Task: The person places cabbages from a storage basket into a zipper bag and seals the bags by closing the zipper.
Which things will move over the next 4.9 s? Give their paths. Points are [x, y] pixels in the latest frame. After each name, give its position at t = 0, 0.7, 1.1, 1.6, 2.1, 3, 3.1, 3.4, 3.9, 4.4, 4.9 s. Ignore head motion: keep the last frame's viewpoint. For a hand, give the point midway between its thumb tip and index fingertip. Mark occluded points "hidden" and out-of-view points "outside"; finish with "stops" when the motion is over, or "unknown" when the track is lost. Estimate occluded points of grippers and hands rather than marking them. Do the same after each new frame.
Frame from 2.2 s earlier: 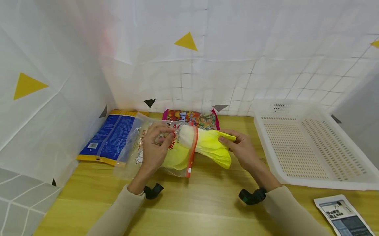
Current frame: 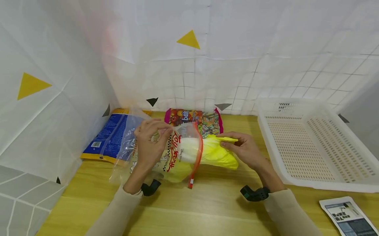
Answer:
clear Toy Story zipper bag: [159, 150] [163, 147] [163, 146] [156, 148] [158, 146] [164, 147] [158, 147] [164, 145] [168, 142] [164, 144] [163, 143]
yellow and white cabbage: [205, 151] [199, 143] [198, 143] [192, 149] [193, 144] [189, 139] [186, 143] [189, 140] [189, 136] [182, 138] [182, 136]
yellow and white cabbage: [174, 169] [178, 163] [178, 162] [169, 166] [173, 164] [178, 160] [173, 162] [178, 159] [181, 157] [177, 159] [176, 157]
right hand: [224, 138] [215, 133] [211, 131] [209, 145] [214, 142] [205, 132] [202, 136] [204, 132] [203, 129] [200, 129] [212, 134]

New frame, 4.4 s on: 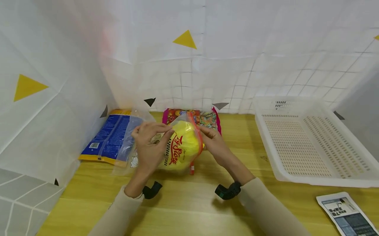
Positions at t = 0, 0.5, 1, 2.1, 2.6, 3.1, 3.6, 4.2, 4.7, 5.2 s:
clear Toy Story zipper bag: [162, 144] [162, 143] [163, 143] [160, 142] [162, 142] [180, 140] [204, 146] [201, 148] [203, 139] [203, 141]
yellow and white cabbage: [181, 138] [181, 136] [181, 136] [180, 136] [178, 132] [180, 124] [194, 130] [190, 134] [189, 131] [187, 136]
yellow and white cabbage: [176, 158] [175, 156] [176, 157] [175, 156] [176, 154] [192, 144] [220, 141] [217, 142] [218, 132] [218, 137]
left hand: [177, 130] [172, 127] [173, 127] [172, 126] [167, 123] [165, 122] [177, 132] [172, 124] [165, 122] [163, 121]
right hand: [198, 128] [211, 133] [207, 153] [195, 167] [198, 162] [217, 139] [244, 123] [240, 125] [251, 119] [254, 117]

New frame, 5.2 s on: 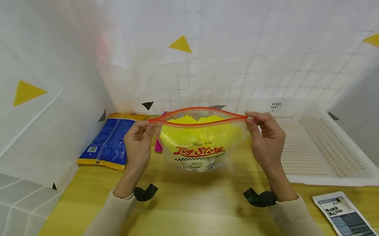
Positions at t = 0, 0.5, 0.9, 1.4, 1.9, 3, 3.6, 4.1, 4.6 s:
clear Toy Story zipper bag: [200, 143] [195, 143] [195, 144] [194, 143] [193, 144] [195, 144] [194, 145] [192, 146] [191, 148]
yellow and white cabbage: [184, 138] [179, 140] [179, 142] [179, 142] [178, 143] [178, 143] [175, 144] [175, 145] [174, 147]
yellow and white cabbage: [214, 138] [210, 143] [209, 145] [209, 144] [209, 144] [211, 146] [211, 149] [209, 150] [208, 153]
left hand: [160, 123] [158, 123] [155, 122] [156, 123] [159, 119] [219, 119] [236, 125] [235, 127] [232, 130]
right hand: [249, 118] [250, 118] [244, 120] [243, 125] [242, 125] [242, 123] [237, 127] [236, 129] [234, 131]

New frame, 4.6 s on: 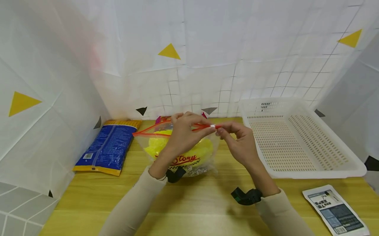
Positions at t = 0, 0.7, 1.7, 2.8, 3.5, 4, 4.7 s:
clear Toy Story zipper bag: [181, 147] [181, 147] [187, 148] [194, 147] [199, 147] [203, 146] [205, 144]
yellow and white cabbage: [164, 147] [165, 147] [170, 149] [180, 150] [184, 150] [187, 147] [189, 145]
yellow and white cabbage: [197, 151] [197, 151] [202, 150] [209, 148] [212, 145] [216, 144] [218, 142]
left hand: [218, 129] [217, 129] [213, 128] [207, 127] [197, 127] [190, 125] [176, 124]
right hand: [221, 130] [222, 129] [228, 127] [238, 123] [243, 121] [248, 119] [253, 116]

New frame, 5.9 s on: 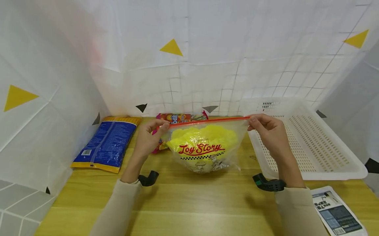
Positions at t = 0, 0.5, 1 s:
left hand: [173, 125] [173, 125] [176, 134]
right hand: [253, 120] [244, 129] [243, 131]

